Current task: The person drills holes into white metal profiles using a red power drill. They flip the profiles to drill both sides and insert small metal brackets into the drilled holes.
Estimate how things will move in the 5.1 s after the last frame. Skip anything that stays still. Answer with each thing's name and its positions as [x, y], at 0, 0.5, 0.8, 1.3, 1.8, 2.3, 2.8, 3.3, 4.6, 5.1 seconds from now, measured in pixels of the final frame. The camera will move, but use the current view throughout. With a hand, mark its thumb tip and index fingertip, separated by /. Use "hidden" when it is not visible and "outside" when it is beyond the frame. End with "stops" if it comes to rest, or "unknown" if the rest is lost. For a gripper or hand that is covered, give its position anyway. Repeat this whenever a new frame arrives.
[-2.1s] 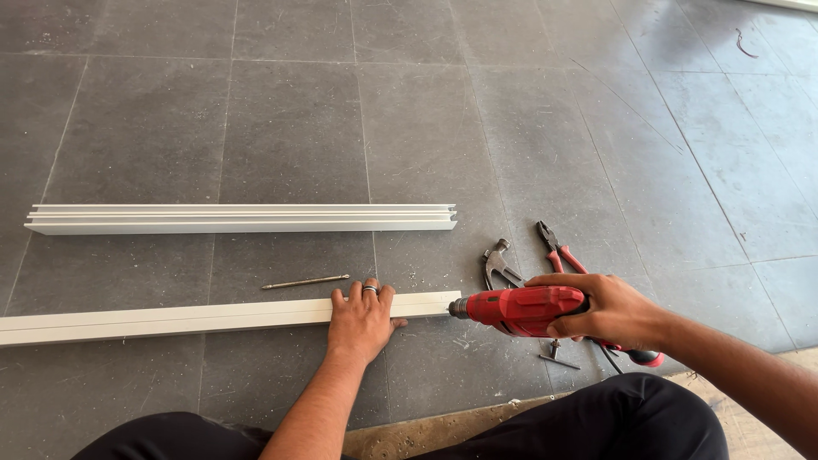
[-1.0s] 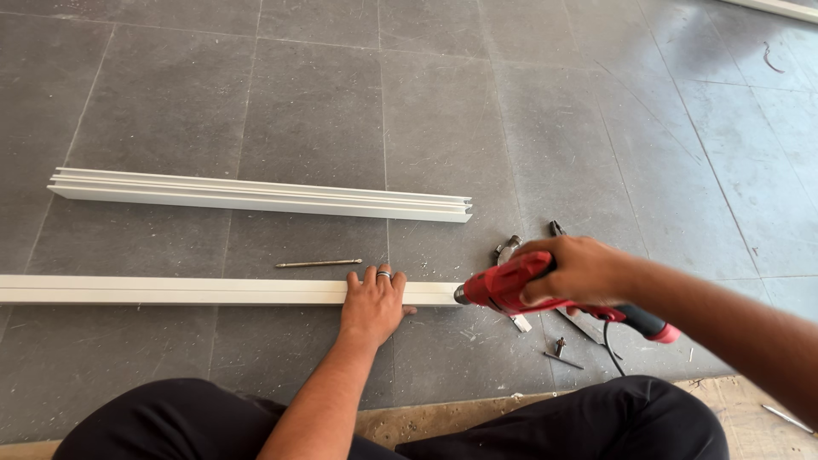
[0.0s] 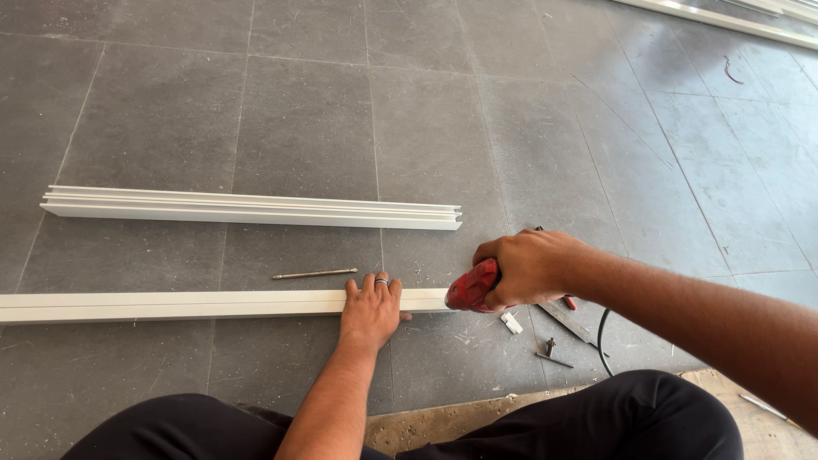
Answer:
red power drill: [474, 287] [469, 295] [471, 290] [480, 284] [507, 269] [520, 273] [498, 268] [481, 272] [509, 244] [566, 346]
right hand: [495, 315]/[485, 278] [514, 314]/[482, 283] [513, 306]/[482, 272] [517, 304]/[487, 267] [534, 287]/[512, 252] [539, 285]/[529, 255] [515, 286]/[501, 260] [508, 294]/[484, 265] [531, 266]/[520, 223] unknown

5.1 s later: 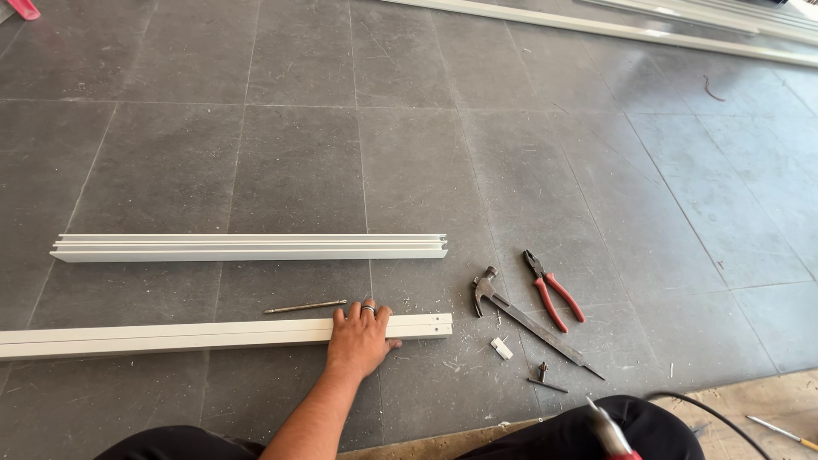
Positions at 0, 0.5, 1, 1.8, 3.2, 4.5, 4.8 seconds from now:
red power drill: [545, 364] outside [603, 439] hidden hidden [628, 419] [525, 326]
long white metal profile: [226, 340] [216, 350] [171, 357] [132, 265] [250, 359] [230, 345] [222, 342]
long white metal profile: [226, 328] [216, 337] [170, 345] [135, 244] [249, 345] [230, 334] [222, 329]
left hand: [400, 344]/[382, 313] [395, 361]/[385, 309] [286, 306]/[232, 307] [171, 241]/[151, 239] [293, 368]/[311, 328] [383, 342]/[362, 312] [384, 338]/[363, 307]

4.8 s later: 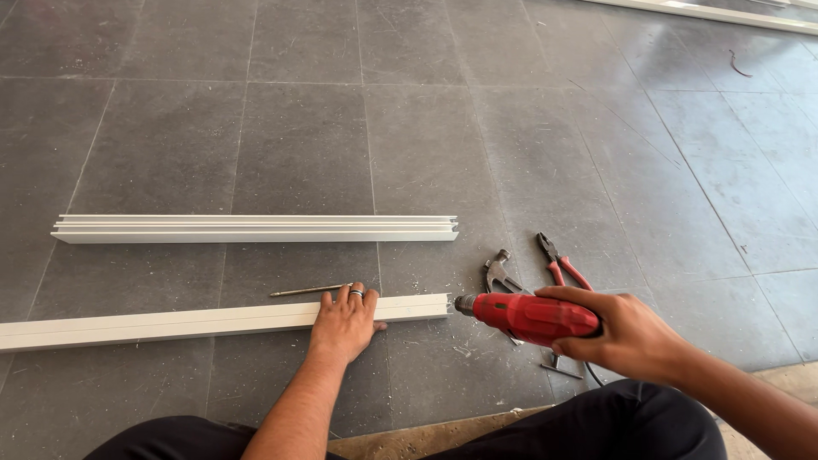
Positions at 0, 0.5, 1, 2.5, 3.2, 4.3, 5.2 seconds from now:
red power drill: [533, 317] [516, 315] [514, 313] [518, 312] [516, 311] [477, 294] [452, 293]
right hand: [555, 352]/[543, 294] [529, 339]/[522, 292] [527, 335]/[518, 289] [528, 331]/[520, 286] [525, 329]/[519, 285] [481, 309]/[477, 277] [447, 310]/[460, 281]

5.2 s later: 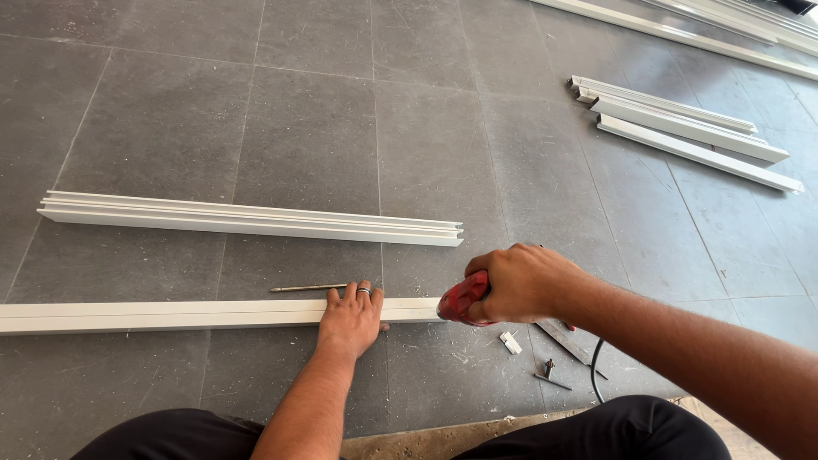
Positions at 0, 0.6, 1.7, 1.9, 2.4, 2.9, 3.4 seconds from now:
red power drill: [465, 299] [457, 293] [458, 297] [468, 288] [506, 283] [502, 280] [470, 281]
right hand: [466, 317]/[476, 288] [467, 317]/[472, 288] [481, 320]/[464, 287] [483, 307]/[468, 271] [522, 292]/[508, 260] [517, 287]/[504, 258] [477, 296]/[473, 268]

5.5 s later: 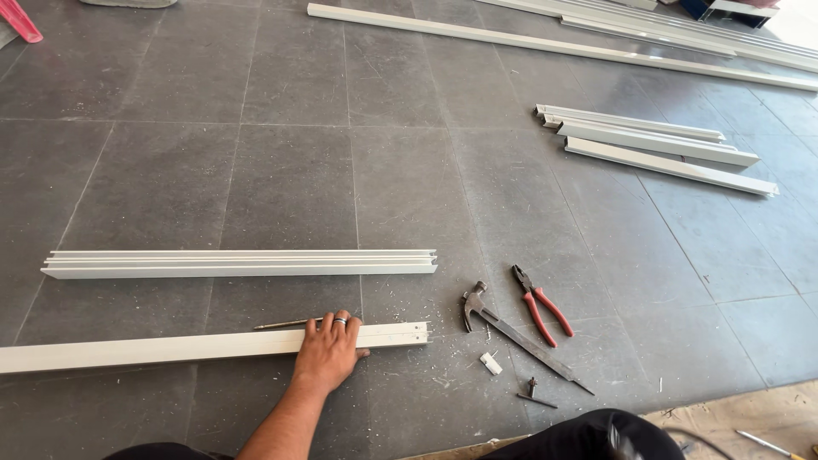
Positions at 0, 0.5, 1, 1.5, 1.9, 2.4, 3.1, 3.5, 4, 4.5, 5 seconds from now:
long white metal profile: [215, 351] [207, 354] [174, 356] [201, 351] [211, 346] [206, 343] [194, 343] [199, 344] [198, 343] [196, 366] [194, 381]
long white metal profile: [215, 340] [208, 343] [173, 344] [202, 339] [212, 334] [207, 331] [195, 331] [199, 332] [199, 330] [198, 344] [195, 365]
left hand: [369, 351]/[351, 323] [364, 352]/[350, 326] [360, 346]/[349, 319] [349, 343]/[350, 323] [354, 345]/[349, 320] [361, 346]/[350, 315] [346, 337]/[353, 316] [350, 337]/[352, 316] [360, 351]/[346, 319] [348, 384]/[350, 340] [351, 379]/[354, 336]

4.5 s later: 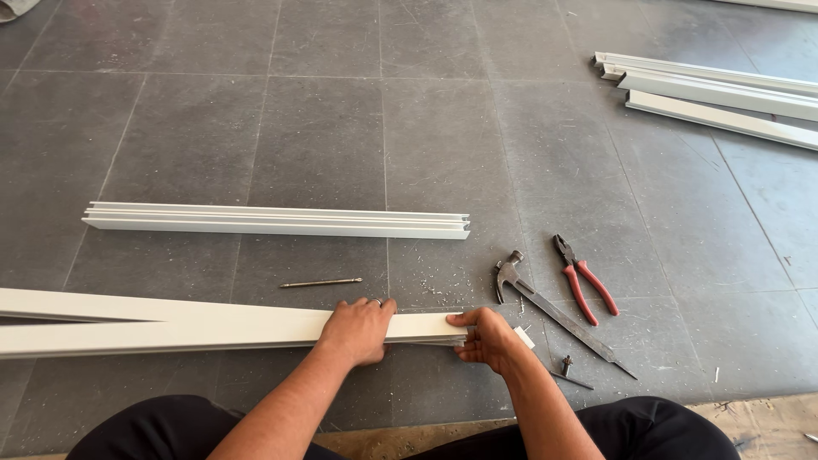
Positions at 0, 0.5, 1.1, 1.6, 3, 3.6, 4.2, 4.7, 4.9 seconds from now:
long white metal profile: [233, 335] [231, 349] [235, 328] [235, 328] [226, 338] [230, 339] [236, 337] [256, 334] [260, 334]
long white metal profile: [233, 314] [231, 334] [234, 315] [233, 314] [225, 319] [230, 310] [249, 309] stops
small white and metal bracket: [525, 337] [525, 337] [525, 337] [525, 337] [525, 337] [501, 327] [430, 316] [435, 320] [438, 319]
left hand: [381, 356]/[384, 311] [384, 351]/[388, 308] [376, 321]/[377, 283] [377, 318]/[378, 283] [371, 295]/[366, 298] [405, 313]/[402, 292] [442, 335]/[432, 313] stops
right hand: [449, 316]/[451, 326] [446, 306]/[457, 327] [462, 305]/[453, 286] [458, 313]/[455, 288] [448, 327]/[454, 322] [491, 334]/[505, 317] [446, 310]/[448, 300] [464, 288]/[468, 285] [462, 288]/[467, 285]

